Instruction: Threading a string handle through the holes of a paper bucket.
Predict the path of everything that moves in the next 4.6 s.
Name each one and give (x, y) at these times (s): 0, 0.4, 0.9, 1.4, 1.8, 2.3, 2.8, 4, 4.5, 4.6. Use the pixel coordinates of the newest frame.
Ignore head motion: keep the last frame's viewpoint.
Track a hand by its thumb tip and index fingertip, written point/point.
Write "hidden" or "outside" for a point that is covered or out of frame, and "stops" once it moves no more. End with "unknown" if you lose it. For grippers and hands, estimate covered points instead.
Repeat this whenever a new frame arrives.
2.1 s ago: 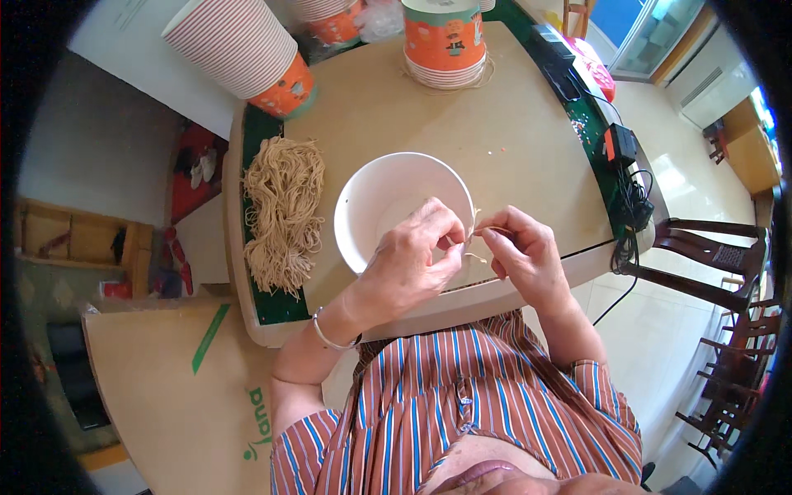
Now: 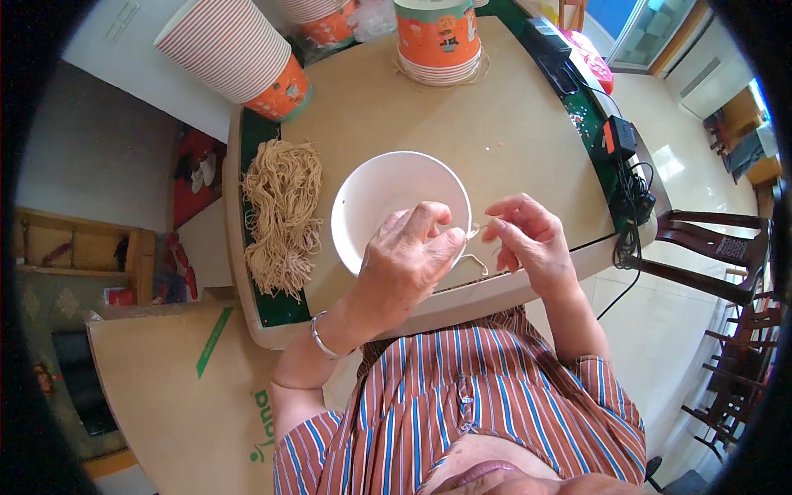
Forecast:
right hand: (492, 222)/(488, 221) (496, 236)/(491, 244) (501, 228)/(487, 244) (482, 248)/(478, 254) (479, 249)/(487, 245) (479, 244)/(473, 241) (483, 230)/(476, 236) (469, 251)/(468, 254) (485, 238)/(484, 238) (485, 237)/(485, 237)

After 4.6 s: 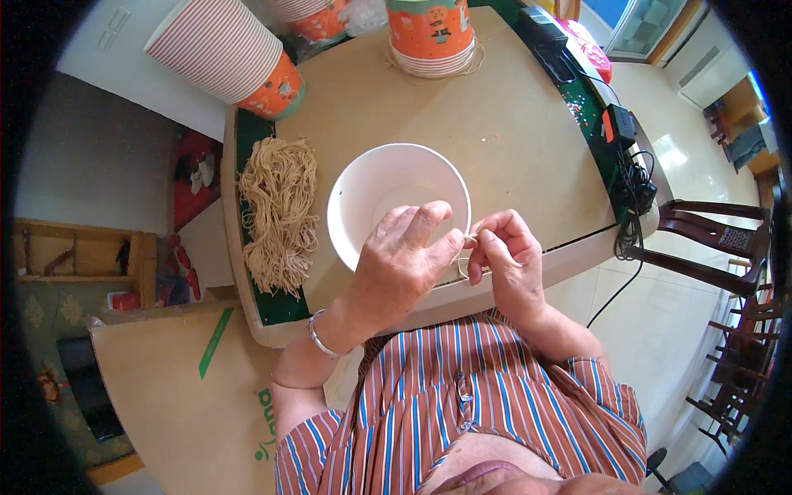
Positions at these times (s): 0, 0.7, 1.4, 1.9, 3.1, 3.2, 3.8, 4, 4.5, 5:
orange paper bucket with white interior: (397, 208) (397, 207) (396, 207) (396, 207) (401, 210) (399, 210) (401, 211) (407, 215) (409, 210) (414, 207)
beige string handle: (467, 249) (467, 246) (466, 246) (469, 246) (465, 249) (463, 249) (475, 237) (480, 241) (485, 241) (491, 245)
left hand: (444, 256)/(452, 234) (446, 253)/(450, 233) (445, 249)/(451, 229) (449, 254)/(456, 235) (451, 254)/(451, 240) (451, 253)/(450, 238) (450, 243)/(451, 236) (447, 240)/(457, 225) (469, 253)/(479, 231) (486, 246)/(487, 233)
right hand: (481, 230)/(481, 230) (466, 246)/(471, 225) (461, 246)/(466, 236) (468, 251)/(474, 241) (475, 251)/(473, 244) (476, 252)/(474, 242) (506, 243)/(503, 235) (500, 243)/(499, 234) (497, 247)/(490, 232) (512, 247)/(497, 216)

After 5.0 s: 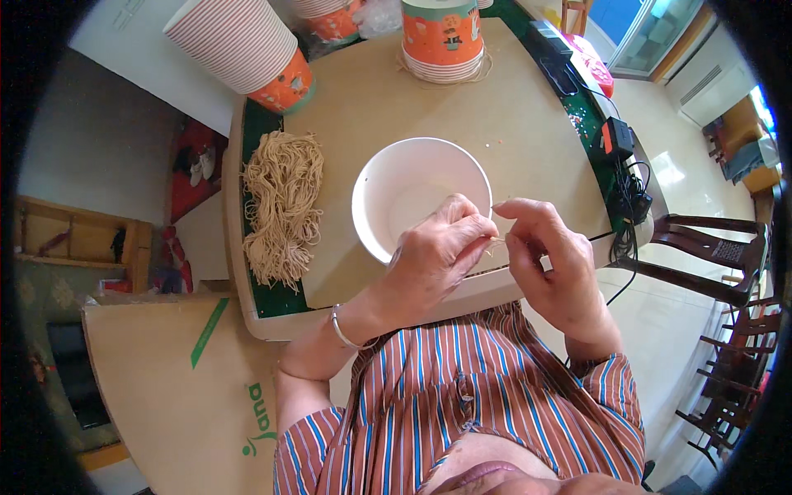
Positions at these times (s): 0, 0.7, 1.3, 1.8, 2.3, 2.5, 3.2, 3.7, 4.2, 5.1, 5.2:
beige string handle: (495, 241) (493, 237) (502, 247) (498, 247) (498, 253) (498, 251) (490, 222) (484, 186) (426, 179) (409, 196) (406, 189)
left hand: (489, 243)/(491, 231) (482, 242)/(489, 228) (487, 254)/(487, 245) (482, 254)/(489, 244) (479, 257)/(481, 249) (477, 256)/(478, 249) (485, 214)/(496, 192) (450, 163)/(466, 150) (385, 171)/(408, 153) (343, 171)/(371, 155) (332, 165)/(364, 149)
right hand: (515, 243)/(502, 213) (517, 236)/(513, 208) (519, 233)/(515, 205) (520, 233)/(517, 205) (517, 252)/(517, 245) (520, 249)/(523, 247) (512, 227)/(495, 205) (532, 241)/(509, 229) (525, 237)/(521, 212) (491, 206)/(495, 190) (493, 205)/(499, 197)

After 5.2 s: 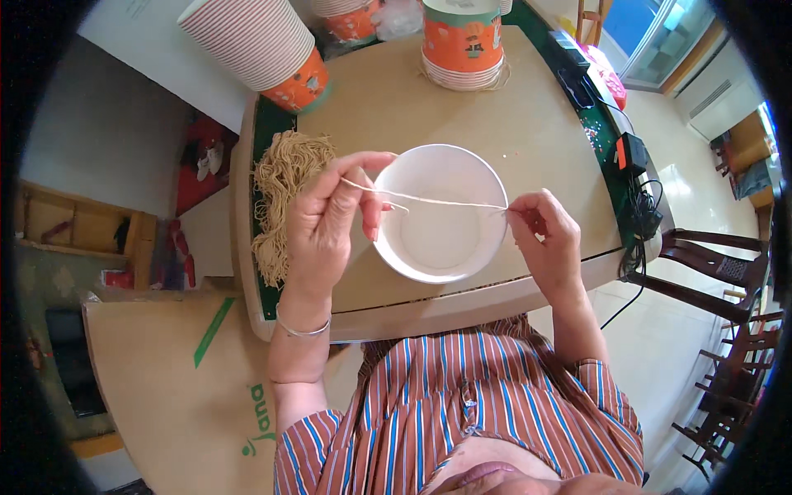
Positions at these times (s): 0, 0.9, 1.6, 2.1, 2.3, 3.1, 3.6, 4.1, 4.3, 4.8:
orange paper bucket with white interior: (439, 213) (442, 241) (435, 264) (433, 226) (435, 223) (430, 215) (431, 218) (431, 220) (422, 223) (422, 223)
beige string handle: (427, 200) (438, 223) (441, 195) (454, 267) (455, 270) (472, 240) (404, 230) (412, 229) (407, 240) (380, 280)
left hand: (356, 174)/(388, 158) (404, 186)/(477, 171) (368, 183)/(432, 162) (424, 291)/(434, 273) (442, 289)/(450, 272) (444, 273)/(450, 254) (289, 248)/(324, 223) (314, 247)/(356, 229) (329, 254)/(362, 236) (344, 281)/(362, 262)
right hand: (510, 218)/(516, 211) (497, 223)/(497, 213) (487, 257)/(492, 253) (483, 235)/(496, 242) (486, 246)/(503, 240) (509, 176)/(509, 192) (510, 192)/(509, 210) (504, 207)/(505, 205) (518, 193)/(517, 179) (386, 241)/(393, 240)

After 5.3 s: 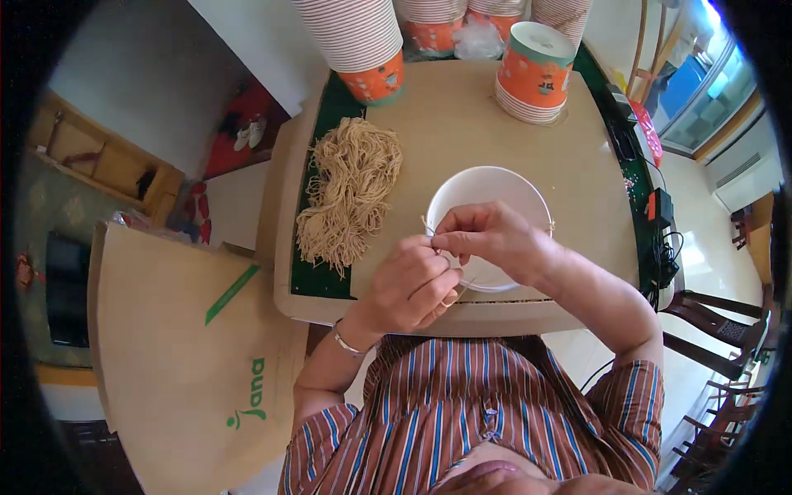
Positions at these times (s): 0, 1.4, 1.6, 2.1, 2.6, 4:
orange paper bucket with white interior: (490, 226) (490, 226) (490, 226) (490, 226) (464, 192) (455, 188)
beige string handle: (464, 280) (513, 232) (514, 231) (508, 238) (482, 225) (456, 188)
left hand: (457, 288)/(459, 275) (425, 241)/(413, 257) (424, 244)/(414, 258) (423, 221)/(444, 206) (434, 233)/(444, 219) (446, 238)/(468, 213)
right hand: (436, 242)/(434, 250) (435, 254)/(439, 254) (436, 258)/(441, 254) (447, 271)/(448, 264) (473, 264)/(471, 256) (479, 253)/(479, 240)

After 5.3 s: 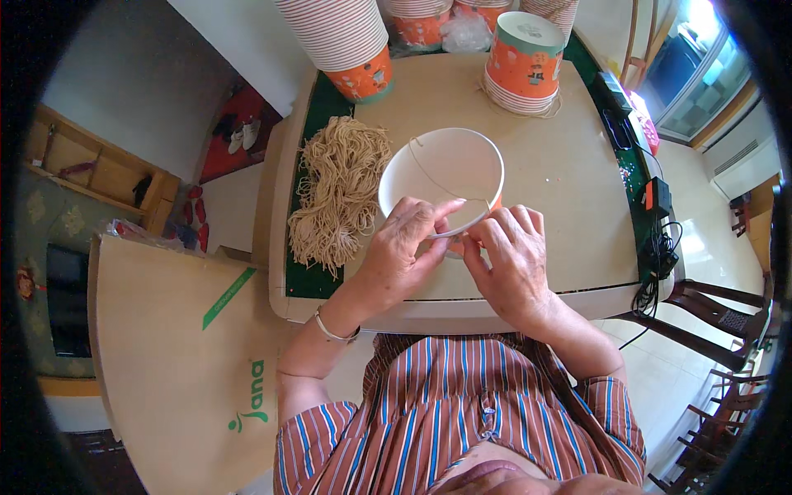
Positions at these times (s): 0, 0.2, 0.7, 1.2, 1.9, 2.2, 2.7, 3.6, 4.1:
orange paper bucket with white interior: (442, 187) (443, 187) (445, 189) (458, 200) (456, 210) (445, 195) stops
beige string handle: (439, 184) (439, 184) (439, 186) (467, 209) (466, 218) (459, 200) (484, 229) (460, 221) (460, 220)
left hand: (442, 241)/(461, 202) (443, 245)/(461, 199) (447, 246)/(466, 197) (453, 250)/(470, 231) (467, 269)/(472, 261) (461, 254)/(464, 240) (460, 247)/(469, 232) (459, 266)/(460, 278) (471, 278)/(466, 281)
right hand: (473, 240)/(476, 236) (473, 240)/(476, 235) (475, 241)/(473, 225) (483, 268)/(483, 254) (483, 283)/(481, 269) (475, 251)/(477, 239) (479, 257)/(484, 253) (474, 282)/(477, 269) (481, 292)/(477, 269)

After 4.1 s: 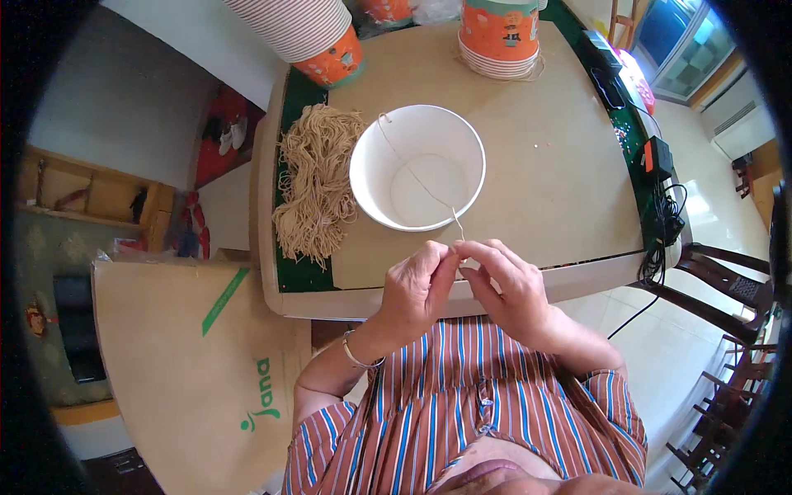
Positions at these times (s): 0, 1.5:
beige string handle: (437, 199) (444, 183)
left hand: (455, 259)/(451, 263) (433, 221)/(431, 217)
right hand: (467, 274)/(459, 250) (474, 233)/(481, 228)

